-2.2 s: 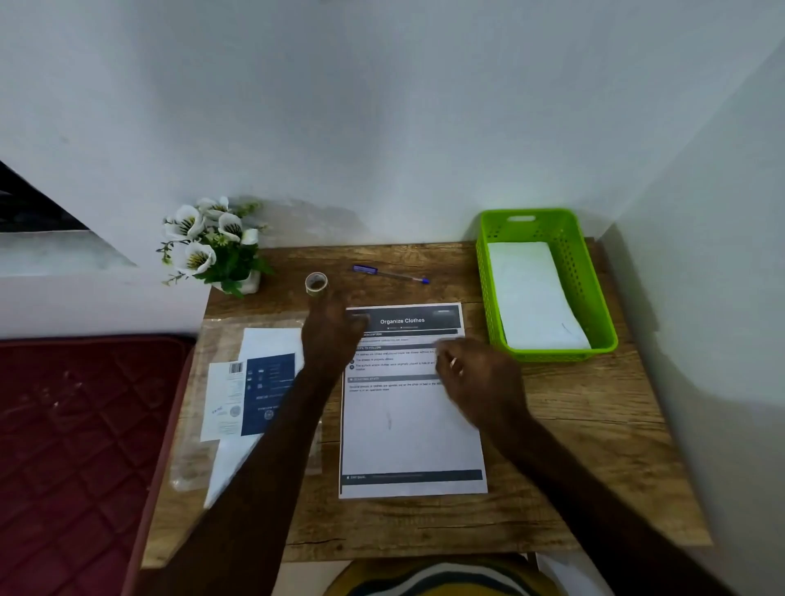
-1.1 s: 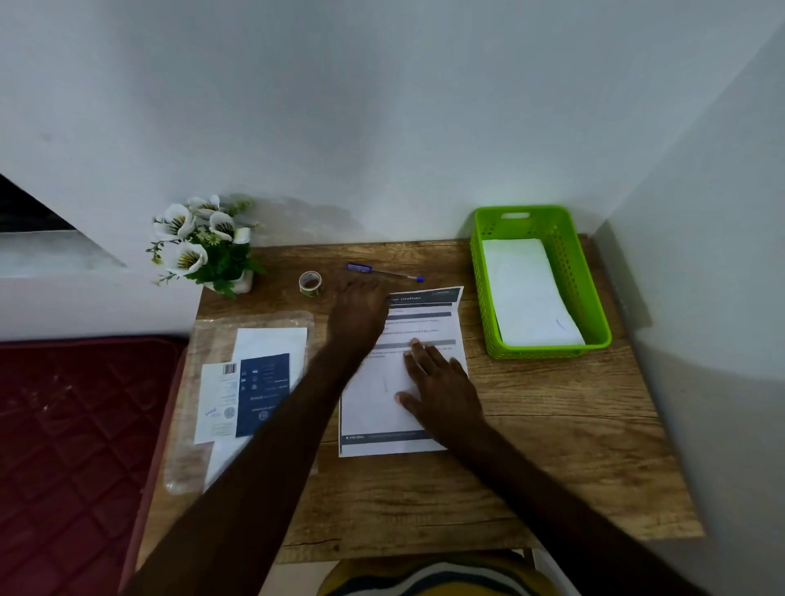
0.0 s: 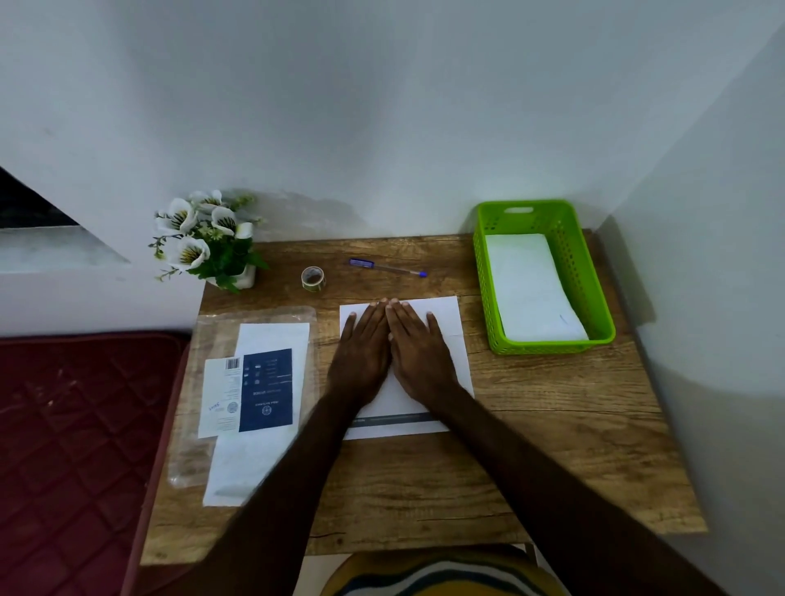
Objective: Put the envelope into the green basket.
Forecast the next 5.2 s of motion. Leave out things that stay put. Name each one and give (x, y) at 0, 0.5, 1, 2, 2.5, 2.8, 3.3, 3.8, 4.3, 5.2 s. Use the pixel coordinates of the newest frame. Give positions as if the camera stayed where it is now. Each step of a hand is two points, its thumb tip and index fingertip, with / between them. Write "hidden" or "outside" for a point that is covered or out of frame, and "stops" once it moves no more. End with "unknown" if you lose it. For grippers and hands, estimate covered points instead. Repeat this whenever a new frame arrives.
printed paper sheet: (405, 365) (406, 365) (402, 365) (404, 361) (402, 361) (402, 361) (402, 362) (399, 363) (405, 356) (404, 343)
left hand: (388, 339)/(389, 309) (390, 336)/(383, 305) (404, 339)/(394, 294) (395, 359)/(403, 328) (400, 363)/(399, 328) (397, 359)/(393, 327) (396, 357)/(385, 322) (399, 358)/(393, 310) (397, 343)/(392, 313) (403, 365)/(392, 337)
right hand: (395, 339)/(394, 317) (429, 333)/(452, 307) (423, 375)/(431, 338) (409, 389)/(424, 355) (405, 362)/(401, 333) (405, 355)/(408, 329) (417, 358)/(442, 322) (423, 392)/(424, 384) (422, 395)/(425, 375) (410, 364)/(406, 334)

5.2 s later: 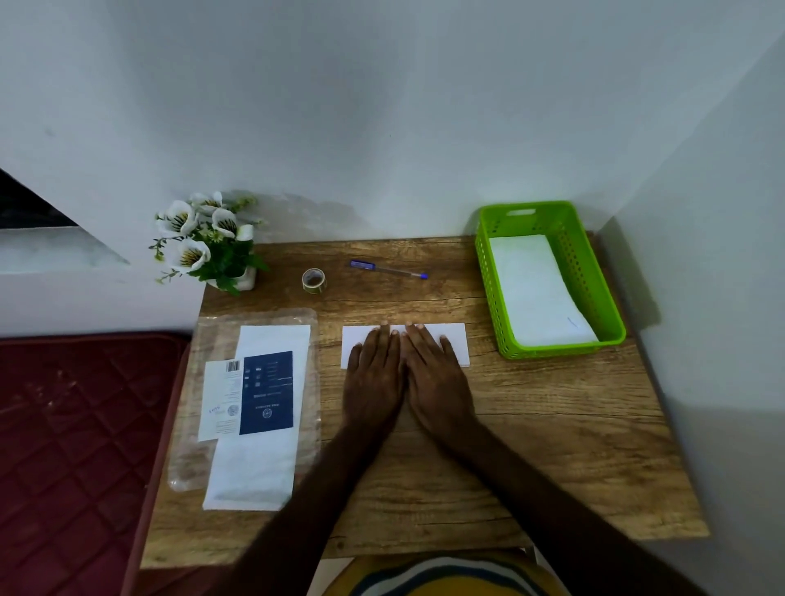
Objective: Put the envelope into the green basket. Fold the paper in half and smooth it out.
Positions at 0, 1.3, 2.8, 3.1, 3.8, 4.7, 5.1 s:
long white envelope: (256, 414) (254, 420) (202, 471) (289, 446) (327, 388) (314, 374) (294, 367)
left hand: (404, 367)/(392, 339) (225, 383)/(223, 358) unknown
right hand: (411, 367)/(407, 336) (288, 510)/(292, 485) (287, 356)/(274, 364) (386, 350)/(381, 352) (410, 395)/(405, 392) (383, 385)/(384, 385) (380, 378)/(375, 382)

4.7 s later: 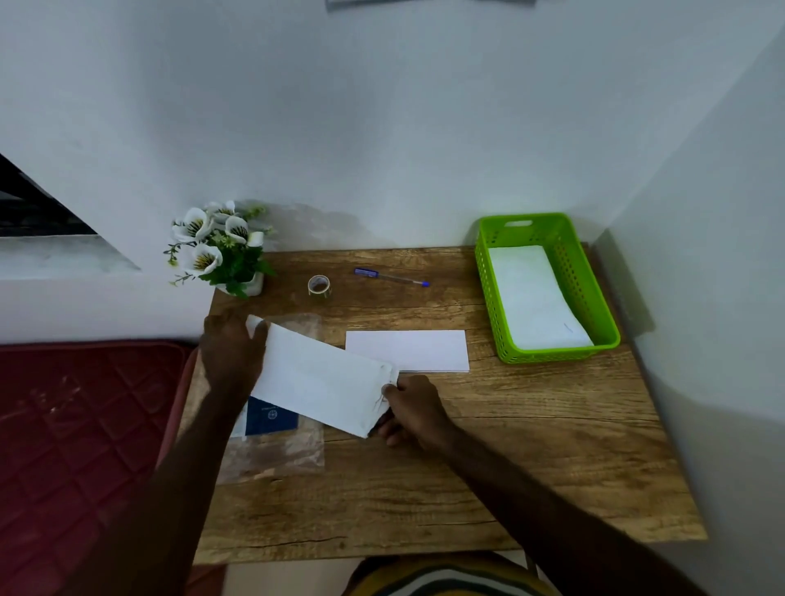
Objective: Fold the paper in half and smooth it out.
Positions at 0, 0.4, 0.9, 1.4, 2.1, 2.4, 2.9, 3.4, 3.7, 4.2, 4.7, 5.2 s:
printed paper sheet: (407, 350) (407, 350) (407, 350) (407, 350) (407, 350) (407, 349) (399, 348) (409, 335) (408, 333) (437, 317) (430, 387) (428, 375)
long white envelope: (319, 376) (300, 367) stops
left hand: (261, 327)/(244, 318) (367, 393)/(347, 362) (369, 402)/(343, 371) (367, 405)/(349, 389) (378, 401)/(345, 373) (374, 407)/(330, 372) (376, 406)/(332, 373) (376, 407)/(333, 372) (375, 407)/(333, 372) (373, 413)/(329, 370) (371, 416)/(327, 369) (369, 419)/(326, 369)
right hand: (385, 387)/(387, 388) (383, 380)/(377, 384) (382, 384)/(374, 397) (375, 385)/(376, 398) (426, 361)/(457, 352) (428, 357)/(476, 352) (421, 351)/(447, 354) (427, 344)/(452, 327) (452, 323)/(449, 325) (495, 306)/(490, 292) (477, 363)/(475, 348) (478, 360)/(476, 347)

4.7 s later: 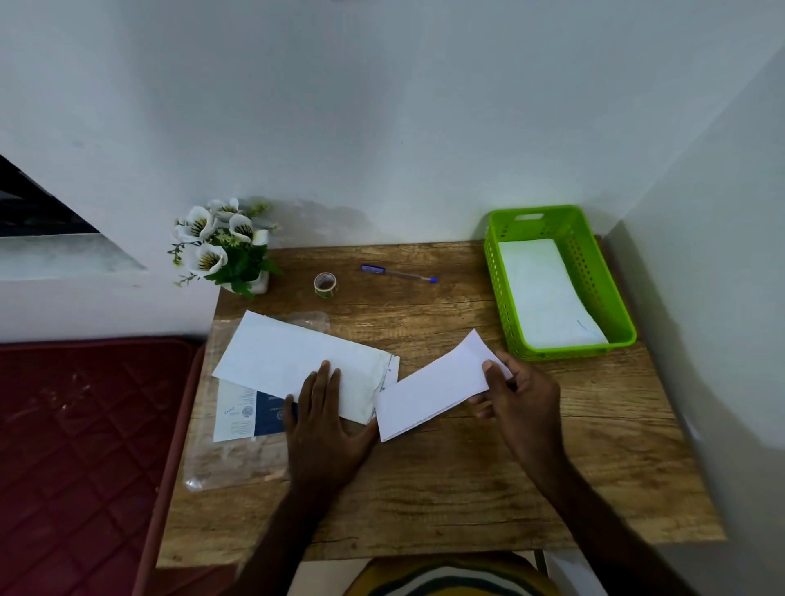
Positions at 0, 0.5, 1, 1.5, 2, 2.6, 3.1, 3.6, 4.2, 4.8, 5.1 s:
printed paper sheet: (440, 387) (438, 374) (438, 377) (425, 383) (414, 394) (391, 393) (382, 394) (383, 387) hidden hidden hidden
left hand: (380, 416)/(335, 369) (379, 419)/(334, 368) (378, 420)/(334, 368) (378, 419)/(334, 368) (379, 420)/(332, 365) (379, 419)/(332, 364) (379, 419)/(331, 365) (378, 417)/(331, 365) (374, 424)/(358, 380) (363, 405)/(354, 379) (360, 411)/(363, 393)
right hand: (489, 363)/(487, 348) (490, 359)/(487, 346) (495, 370)/(499, 353) (475, 389)/(482, 372) (465, 394)/(455, 405) (406, 394)/(404, 400) (390, 393)/(388, 400) (369, 391)/(371, 385) (414, 396)/(405, 385) (383, 414)/(378, 387) (387, 405)/(382, 381)

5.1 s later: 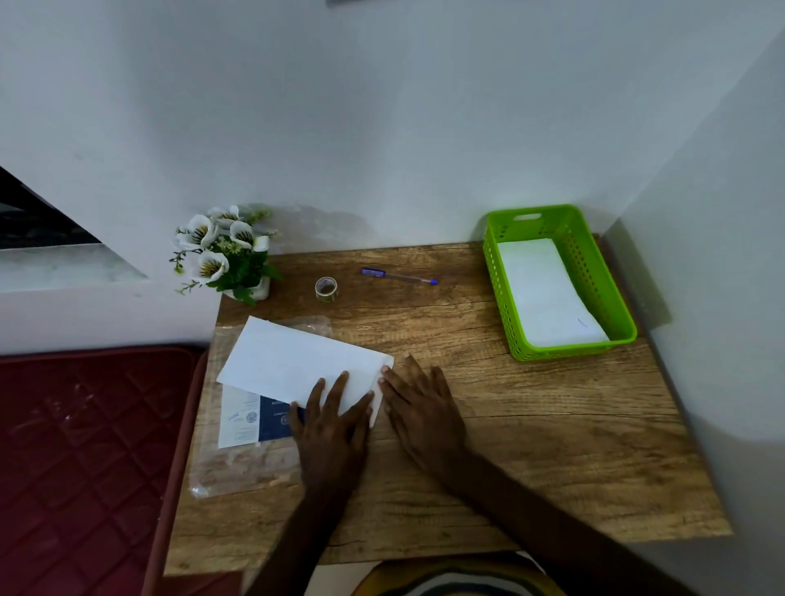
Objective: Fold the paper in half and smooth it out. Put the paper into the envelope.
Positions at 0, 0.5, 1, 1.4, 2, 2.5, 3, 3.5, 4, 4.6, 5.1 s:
long white envelope: (305, 370) (306, 370) (306, 371) (306, 371) (321, 365) (339, 345) (389, 378) (410, 394) stops
small tape roll: (326, 289) (326, 289) (326, 289) (326, 289) (326, 289) (326, 289) (326, 289) (326, 289) (322, 292) (379, 313) (389, 329)
left hand: (364, 413)/(367, 396) (365, 415)/(365, 395) (360, 398)/(357, 383) (386, 352)/(373, 346) (395, 331)/(392, 337) (402, 297)/(402, 294) (368, 283)/(371, 287) (353, 313)/(349, 320) (313, 315)/(306, 298) (374, 310)/(384, 320) (378, 336)/(387, 331)
right hand: (390, 407)/(385, 383) (384, 420)/(383, 391) (371, 404)/(387, 359) (369, 399)/(394, 346) (396, 339)/(390, 354) (413, 352)/(409, 355) (433, 288)/(430, 299) (421, 311)/(425, 314) (424, 311)/(424, 307) (388, 327)/(392, 302) (398, 334)/(400, 317)

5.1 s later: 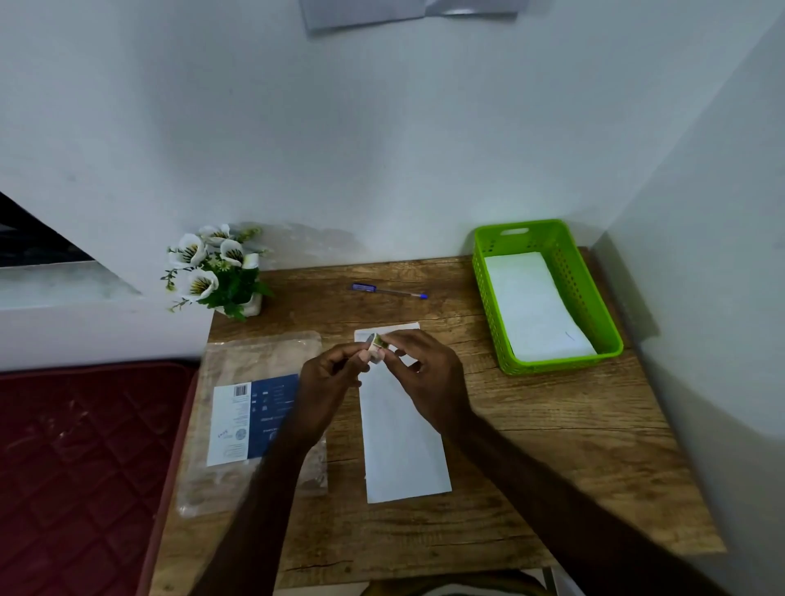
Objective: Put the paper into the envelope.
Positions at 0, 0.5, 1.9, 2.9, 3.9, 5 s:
small tape roll: (375, 345) (374, 348) (324, 310) stops
left hand: (365, 352)/(374, 347) (371, 353)/(370, 347) (404, 350)/(387, 329) (399, 339)/(399, 342) (392, 331)/(393, 328) (403, 330)/(395, 331)
right hand: (384, 351)/(387, 334) (388, 343)/(387, 339) (418, 340)/(415, 339) (417, 344)/(416, 347) (412, 336)/(413, 350) (407, 329)/(414, 347)

